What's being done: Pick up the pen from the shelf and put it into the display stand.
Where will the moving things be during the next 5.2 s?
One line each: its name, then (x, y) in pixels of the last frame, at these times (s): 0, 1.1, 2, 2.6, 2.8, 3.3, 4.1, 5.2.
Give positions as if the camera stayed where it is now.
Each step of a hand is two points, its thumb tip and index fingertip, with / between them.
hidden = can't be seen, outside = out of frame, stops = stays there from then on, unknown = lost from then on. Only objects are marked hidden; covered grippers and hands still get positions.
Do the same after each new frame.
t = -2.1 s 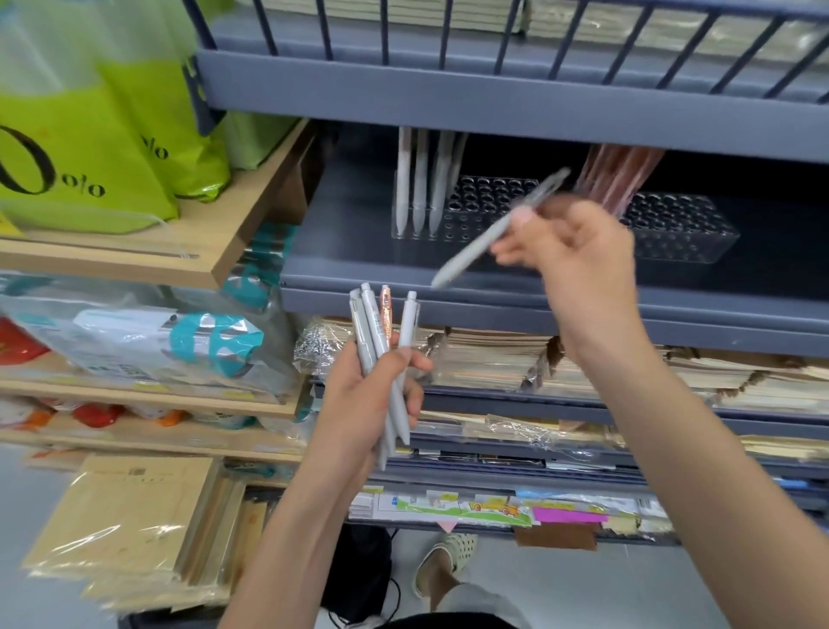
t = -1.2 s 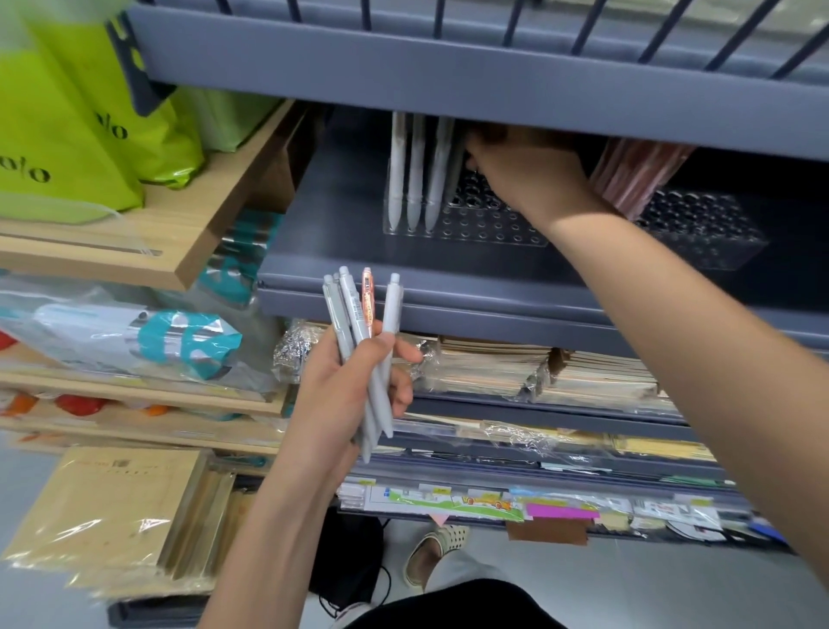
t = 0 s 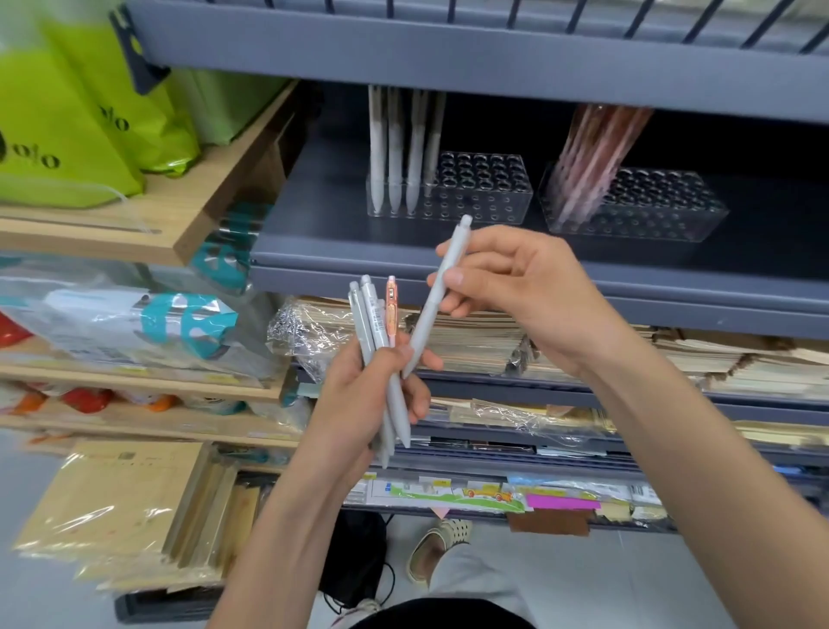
gray pen: (437, 296) (436, 146) (438, 134) (438, 134) (438, 134) hidden hidden hidden
gray pen: (385, 357) (376, 326) (425, 338) (480, 166) (470, 137) (437, 152) stops
pink pen: (392, 322) (384, 284) (402, 327) (384, 319) (375, 309) (366, 310) (340, 344) (553, 310)
gray pen: (368, 357) (357, 325) (365, 373) (356, 352) (347, 340) (338, 335) (307, 373) (458, 374)
left hand: (408, 344)/(409, 340) (378, 290)/(383, 309) (397, 340)/(403, 342) (384, 317)/(387, 324) (376, 307)/(380, 312) (366, 301)/(370, 308) (336, 336)/(341, 346) (494, 356)/(495, 371)
right hand: (449, 277)/(442, 256) (438, 95)/(448, 116) (443, 283)/(441, 267) (499, 149)/(496, 144) (505, 116)/(502, 118) (439, 105)/(454, 119) (433, 141)/(444, 141) (559, 291)/(552, 285)

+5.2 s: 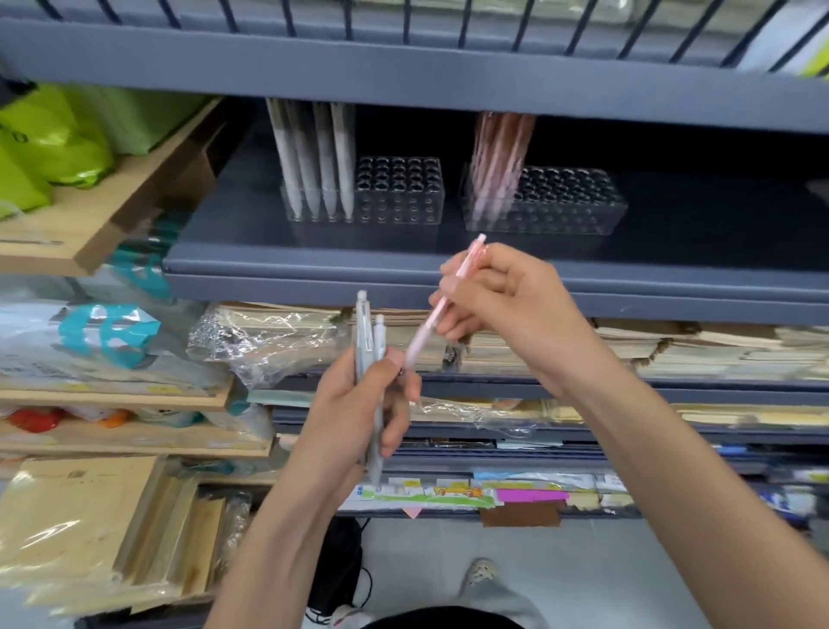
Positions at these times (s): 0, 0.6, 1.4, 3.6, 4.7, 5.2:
pink pen: (443, 303) (577, 161) (518, 179) hidden hidden hidden
gray pen: (367, 357) (455, 312) (445, 326) (362, 147) (356, 146) (344, 141)
gray pen: (380, 376) (406, 351) (440, 319) (263, 324) (249, 348) (313, 320)
gray pen: (360, 370) (442, 320) (408, 313) (251, 321) (230, 343) (278, 326)
left hand: (395, 351)/(397, 365) (459, 289)/(469, 305) (433, 308)/(441, 314) (263, 322)/(286, 317) (248, 344)/(260, 360) (288, 333)/(317, 335)
right hand: (446, 285)/(443, 280) (601, 144)/(612, 151) (526, 150)/(530, 149) (375, 108)/(376, 130) (375, 115)/(376, 129) (338, 273)/(339, 283)

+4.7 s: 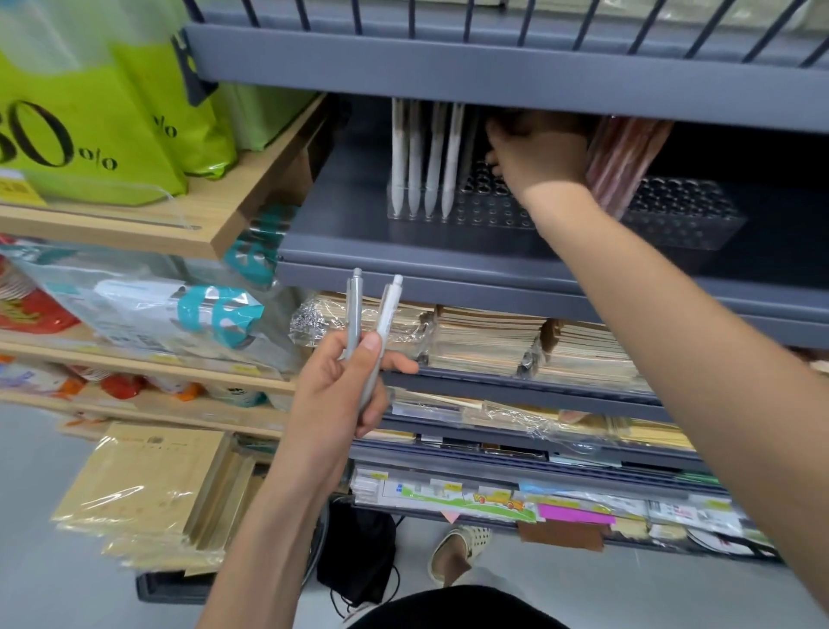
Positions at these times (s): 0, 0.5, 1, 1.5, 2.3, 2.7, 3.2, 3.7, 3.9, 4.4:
gray pen: (381, 337) (438, 315) (517, 158) (471, 152) (472, 146) (472, 146) hidden hidden hidden hidden
gray pen: (354, 331) (393, 318) (373, 311) (357, 314) (392, 275) (462, 224) (488, 154) (470, 153) stops
left hand: (372, 333)/(376, 349) (403, 326)/(428, 330) (379, 322)/(405, 319) (345, 324)/(374, 304) (374, 312)/(382, 281) (423, 272)/(431, 247) (399, 273)/(395, 244) stops
right hand: (493, 119)/(487, 133) (455, 272)/(452, 281) (533, 170)/(527, 158) (498, 111)/(493, 118) (477, 207)/(466, 220) (473, 205)/(473, 209) (521, 127)/(511, 140) (485, 99)/(482, 132) (479, 103)/(480, 139) (469, 134)/(477, 137)

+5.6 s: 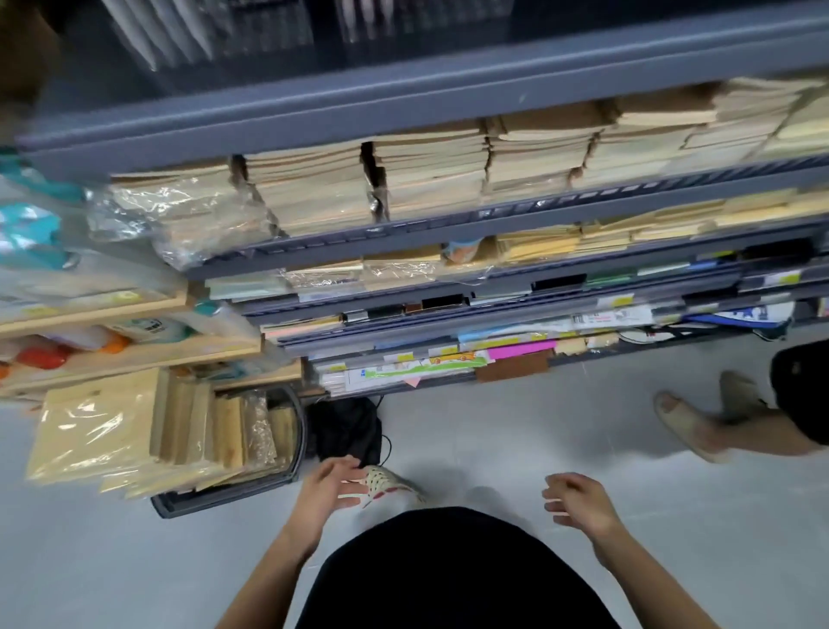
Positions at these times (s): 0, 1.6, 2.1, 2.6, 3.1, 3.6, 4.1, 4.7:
left hand: (348, 465)/(359, 470) outside unknown
right hand: (549, 485)/(544, 491) outside outside outside outside outside outside outside

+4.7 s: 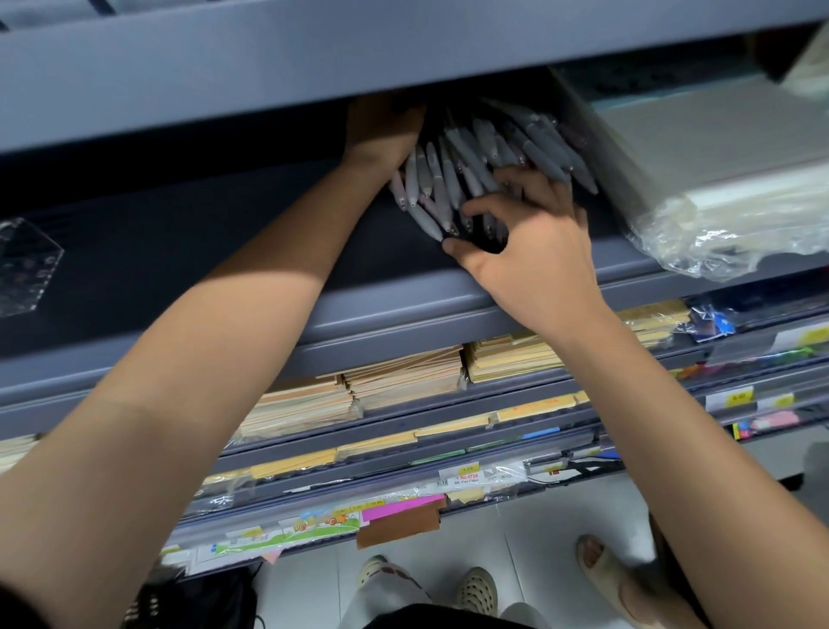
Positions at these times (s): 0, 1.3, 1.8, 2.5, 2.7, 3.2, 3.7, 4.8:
bunch of gray and pink pens: (427, 182) (433, 188) (434, 191) (432, 178) (431, 175) (434, 184) (417, 186) (439, 194)
left hand: (411, 100)/(413, 96) (423, 127)/(422, 143) (444, 134)/(442, 118) (422, 116)/(423, 106) (407, 113)/(414, 105) (448, 127)/(446, 136) (430, 137)/(440, 127) (453, 167)/(454, 196)
right hand: (450, 240)/(466, 209) (470, 224)/(475, 212) (495, 230)/(485, 221) (556, 217)/(543, 181) (551, 217)/(539, 180) (543, 213)/(535, 186) (548, 215)/(534, 188) (563, 222)/(557, 192)

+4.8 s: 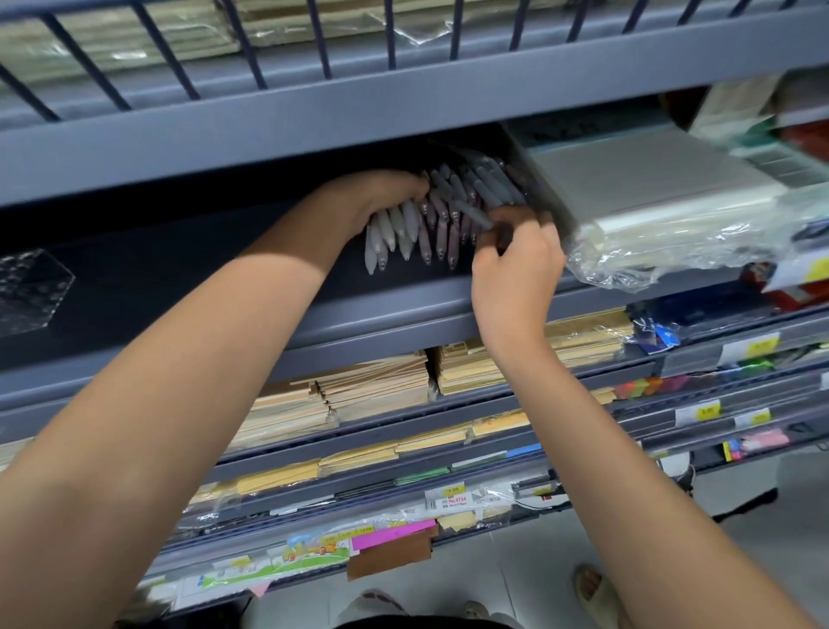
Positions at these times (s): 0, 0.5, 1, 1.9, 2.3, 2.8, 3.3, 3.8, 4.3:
bunch of gray and pink pens: (392, 223) (389, 214) (392, 213) (388, 218) (385, 224) (387, 222) (389, 220) (381, 224) (354, 220)
left hand: (414, 201)/(415, 225) (406, 156)/(400, 161) (409, 159)/(412, 157) (377, 161)/(385, 167) (415, 191)/(386, 217) (429, 231)/(399, 240) (425, 245)/(397, 234) (403, 245)/(388, 261) (387, 237)/(355, 243)
right hand: (501, 245)/(496, 220) (465, 246)/(458, 246) (427, 253)/(443, 250) (409, 258)/(436, 243) (481, 249)/(461, 236) (492, 254)/(475, 233) (492, 255)/(478, 241) stops

